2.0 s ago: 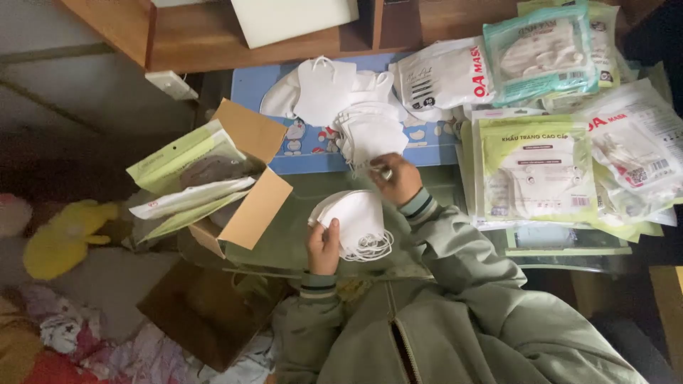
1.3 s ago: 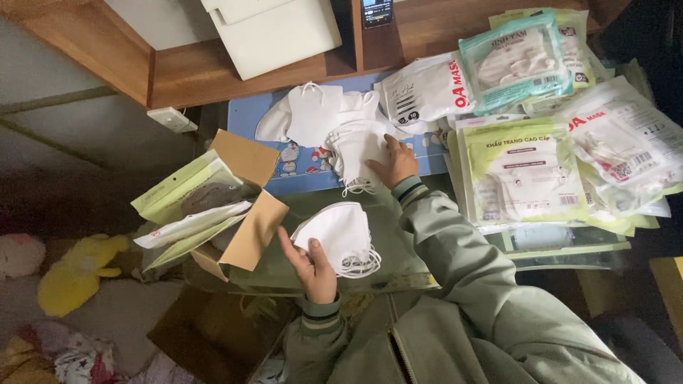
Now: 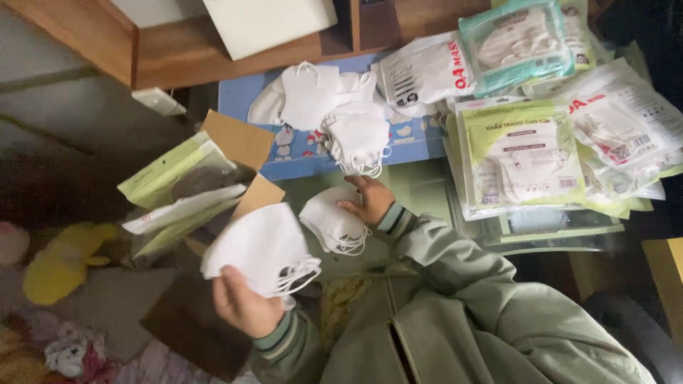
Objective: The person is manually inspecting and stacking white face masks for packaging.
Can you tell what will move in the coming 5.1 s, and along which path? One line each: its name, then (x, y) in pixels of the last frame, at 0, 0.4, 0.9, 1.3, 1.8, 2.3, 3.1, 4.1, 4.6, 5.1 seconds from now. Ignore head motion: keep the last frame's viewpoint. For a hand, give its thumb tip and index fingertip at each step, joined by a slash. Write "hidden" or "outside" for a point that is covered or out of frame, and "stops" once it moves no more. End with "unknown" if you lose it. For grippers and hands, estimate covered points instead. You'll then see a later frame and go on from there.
stack of white face masks: (259, 250) (240, 266) (312, 238) (340, 214) (334, 226) (341, 218) (341, 216) (338, 213) (344, 219) (345, 211)
small bunch of white face masks: (333, 218) (331, 220) (353, 147) (350, 141) hidden hidden hidden hidden hidden hidden
white face mask: hidden hidden hidden hidden (344, 194) (345, 218) hidden hidden hidden hidden
left hand: (227, 269)/(236, 261) (208, 288)/(209, 268) (277, 240)/(277, 237) (317, 215)/(316, 212) (314, 211)/(315, 209) (324, 217)/(323, 213) (319, 217)/(320, 217) (314, 207)/(315, 203) (320, 221)/(318, 218) (325, 207)/(326, 209)
right hand: (338, 204)/(346, 176) (333, 215)/(336, 194) (354, 143)/(368, 118) (364, 126)/(365, 106) (357, 172)/(357, 170) (350, 196)/(352, 192) (362, 138)/(366, 114) (346, 194)/(351, 192) (363, 149)/(371, 121) (369, 140)/(371, 128)

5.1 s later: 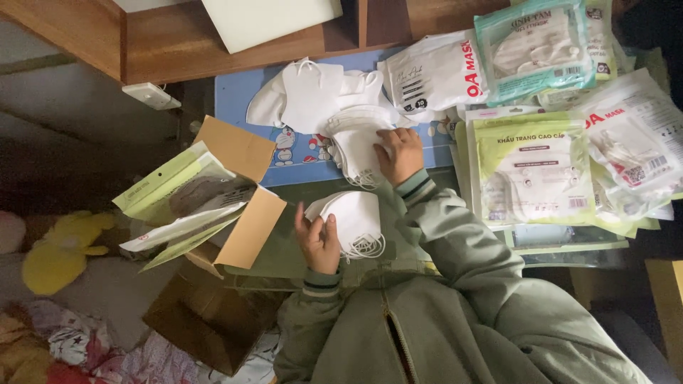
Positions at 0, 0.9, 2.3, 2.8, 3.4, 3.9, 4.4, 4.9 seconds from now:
white face mask: hidden hidden (361, 140) (348, 200) (343, 216) hidden hidden hidden
left hand: (329, 216)/(330, 217) (314, 218)/(323, 210) (317, 208)/(321, 206) (313, 208)/(317, 204) (318, 219)/(319, 213) (325, 216)/(323, 204) (329, 216)/(326, 207) (314, 218)/(322, 212)
right hand: (376, 144)/(379, 132) (357, 198)/(358, 194) (376, 136)/(378, 109) (360, 183)/(361, 182) (356, 193)/(356, 181) (368, 147)/(380, 109) (371, 133)/(373, 113) (344, 198)/(345, 190)

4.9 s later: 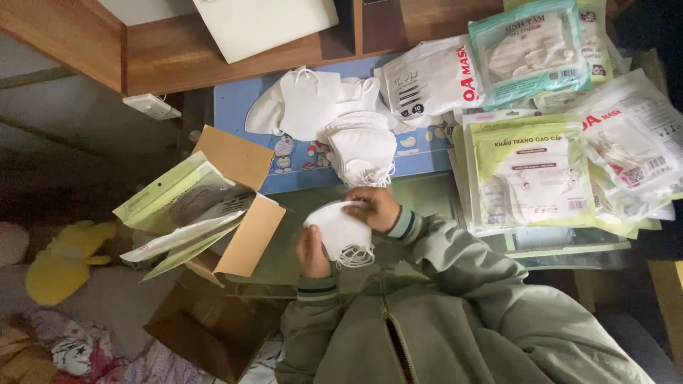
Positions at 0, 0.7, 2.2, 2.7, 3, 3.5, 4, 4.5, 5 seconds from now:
white face mask: hidden hidden (354, 153) (348, 218) (347, 232) hidden hidden hidden hidden
white face mask: hidden hidden hidden hidden hidden hidden (354, 154) (346, 211) (344, 233)
left hand: (313, 229)/(321, 222) (314, 225)/(319, 221) (319, 227)/(323, 227) (326, 228)/(302, 214) (310, 223)/(320, 220) (320, 226)/(322, 227) stops
right hand: (342, 209)/(342, 201) (383, 282)/(365, 290) (368, 155)/(376, 138) (351, 209)/(354, 202) (349, 223)/(350, 212) (368, 155)/(378, 126) (370, 155)/(375, 132) (359, 188)/(361, 186) (350, 211)/(351, 204)

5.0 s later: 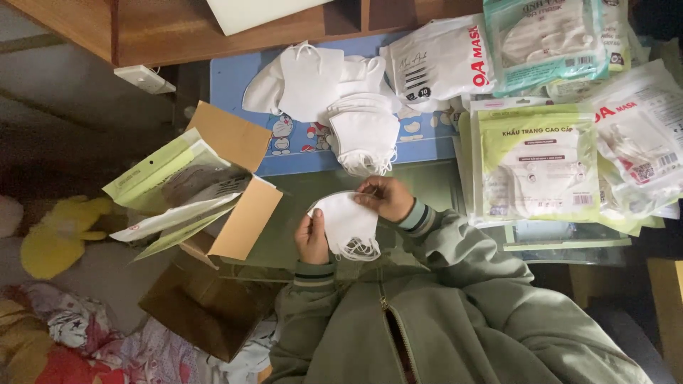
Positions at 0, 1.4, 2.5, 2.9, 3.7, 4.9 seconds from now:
white face mask: hidden hidden (357, 138) (354, 186) hidden hidden
left hand: (318, 216)/(322, 216) (322, 209)/(318, 202) (323, 213)/(321, 206) (320, 208)/(323, 202) (319, 210)/(317, 200) (308, 212)/(313, 199)
right hand: (354, 198)/(356, 192) (370, 183)/(369, 178) (375, 136)/(381, 117) (372, 168)/(374, 166) (374, 141)/(387, 107) (378, 171)/(381, 171)

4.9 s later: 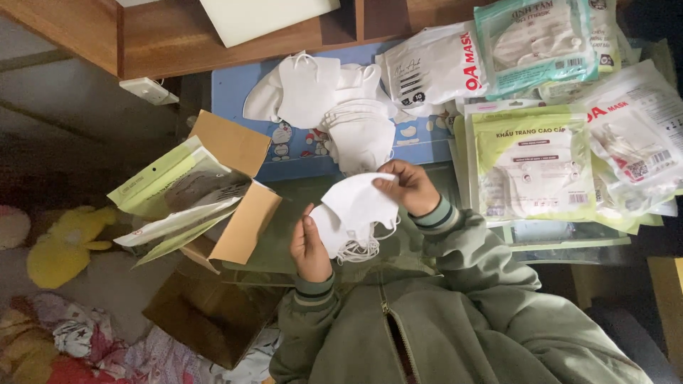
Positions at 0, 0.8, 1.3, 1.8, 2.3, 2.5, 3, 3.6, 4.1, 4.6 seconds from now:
stack of white face masks: (341, 229) (347, 226) (355, 224) (353, 219) (351, 221) (350, 226) (352, 220) (352, 219) (351, 219) (355, 226)
white face mask: (361, 202) (348, 224) hidden hidden hidden hidden hidden hidden hidden hidden
white face mask: hidden hidden hidden (359, 145) (363, 162) (358, 200) hidden hidden hidden hidden
white face mask: hidden hidden hidden hidden hidden hidden hidden (358, 146) (359, 151) (363, 173)
left hand: (307, 220)/(311, 207) (331, 224)/(300, 204) (341, 222)/(345, 212) (341, 218)/(343, 206) (331, 213)/(336, 204) (324, 209)/(340, 202) (329, 219)/(335, 222) (332, 216)/(336, 223) (333, 219)/(335, 221) (339, 216)/(341, 206)
right hand: (375, 179)/(378, 179) (352, 203)/(353, 196) (370, 141)/(378, 122) (369, 152)/(380, 123) (380, 147)/(385, 142) (368, 183)/(370, 176) (375, 153)/(378, 137) (370, 151)/(379, 128) (371, 151)/(379, 133) (378, 154)/(381, 155)

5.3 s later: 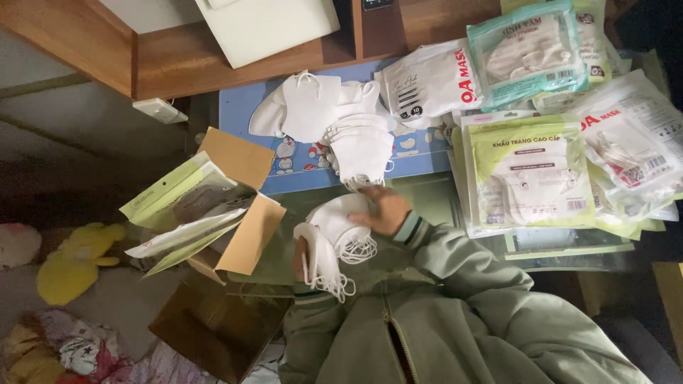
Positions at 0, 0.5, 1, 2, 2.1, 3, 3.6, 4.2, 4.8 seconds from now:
stack of white face masks: (318, 256) (323, 263) (338, 255) (345, 234) (347, 230) (348, 227) (348, 229) (348, 235) (352, 229)
small bunch of white face masks: (345, 222) (344, 231) (359, 155) hidden hidden hidden hidden hidden hidden
white face mask: hidden hidden hidden hidden hidden hidden (357, 159) (355, 215) (352, 228)
left hand: (300, 220)/(315, 211) (299, 235)/(282, 231) (312, 237)/(317, 228) (320, 224)/(326, 219) (315, 224)/(322, 223) (319, 225)/(328, 224) (320, 226)/(328, 221) (318, 223)/(330, 223) (332, 228)/(329, 223)
right hand: (345, 217)/(358, 189) (347, 221)/(348, 188) (367, 159)/(378, 124) (373, 167)/(369, 167) (367, 182)/(364, 184) (371, 165)/(374, 161) (376, 153)/(380, 137) (367, 196)/(370, 196) (371, 161)/(378, 146)

